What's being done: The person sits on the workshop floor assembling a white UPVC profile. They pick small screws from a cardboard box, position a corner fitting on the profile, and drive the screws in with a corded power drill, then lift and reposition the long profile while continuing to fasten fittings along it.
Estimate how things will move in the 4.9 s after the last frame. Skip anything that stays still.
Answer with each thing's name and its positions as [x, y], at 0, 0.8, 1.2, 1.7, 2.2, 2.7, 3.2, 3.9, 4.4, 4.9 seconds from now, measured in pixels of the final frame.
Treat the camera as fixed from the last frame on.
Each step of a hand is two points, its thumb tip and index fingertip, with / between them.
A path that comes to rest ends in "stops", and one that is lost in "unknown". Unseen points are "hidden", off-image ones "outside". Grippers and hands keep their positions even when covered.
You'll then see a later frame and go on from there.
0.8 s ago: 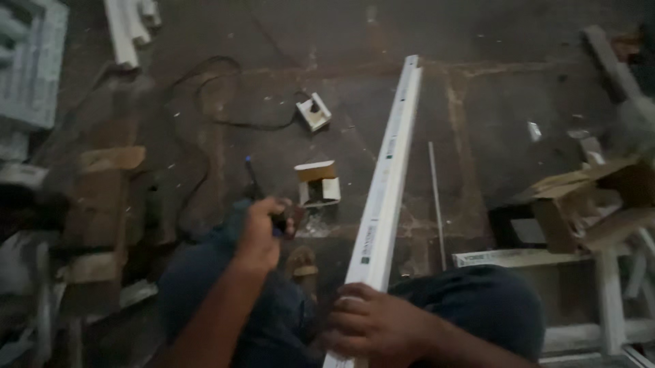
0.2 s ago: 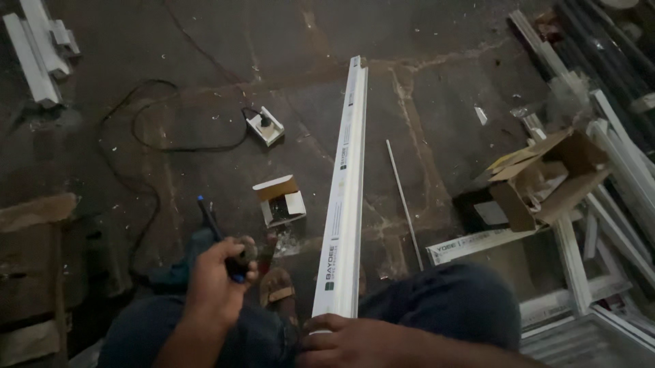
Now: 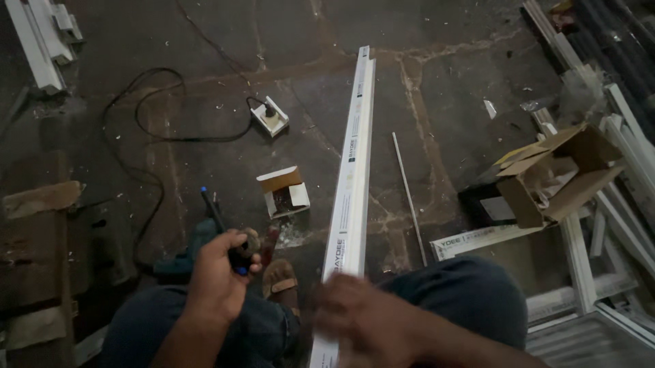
black pen with blue ends: [219, 225] [219, 226] [211, 224] [216, 224] [220, 224] [221, 221] [223, 219] [223, 223] [225, 223] [232, 222]
left hand: [239, 233]/[247, 234] [237, 232]/[246, 235] [229, 231]/[242, 235] [232, 228]/[245, 233] [237, 227]/[249, 231] [240, 225]/[249, 228] [251, 223]/[256, 228] [244, 222]/[251, 229] [246, 225]/[250, 233] [252, 226]/[257, 231]
right hand: [339, 360]/[316, 323] [338, 300]/[344, 248] [337, 299]/[343, 247] [337, 298]/[343, 248] [337, 295]/[344, 247] [428, 148]/[421, 138] [354, 207]/[379, 189] [334, 229]/[363, 201] stops

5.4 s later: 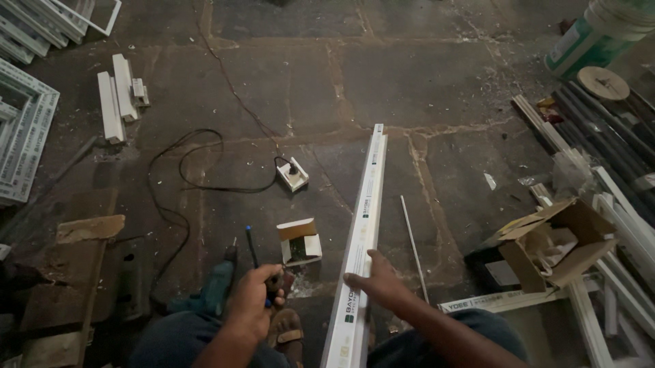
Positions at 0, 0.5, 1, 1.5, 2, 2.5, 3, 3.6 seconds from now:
long white UPVC profile: [362, 241] [351, 248] [363, 252] [397, 236] [438, 125] stops
black pen with blue ends: [257, 262] [264, 260] [261, 261] [242, 264] [245, 269] [287, 268] [303, 268] [177, 236]
small red-handled tool: [285, 283] [285, 283] [283, 289] [284, 291] [284, 288] [310, 279] [378, 223] hidden
left hand: [275, 267]/[277, 273] [283, 265]/[284, 269] [277, 271]/[276, 276] [258, 266]/[264, 273] [262, 274]/[263, 282] [302, 284]/[304, 287] [320, 281]/[323, 284] [208, 248]/[208, 261]
right hand: [349, 275]/[372, 254] [350, 274]/[374, 254] [341, 282]/[363, 274] [361, 256]/[384, 235] [434, 146]/[437, 146] [322, 284]/[323, 303] [384, 216]/[375, 218] [335, 249]/[345, 252]

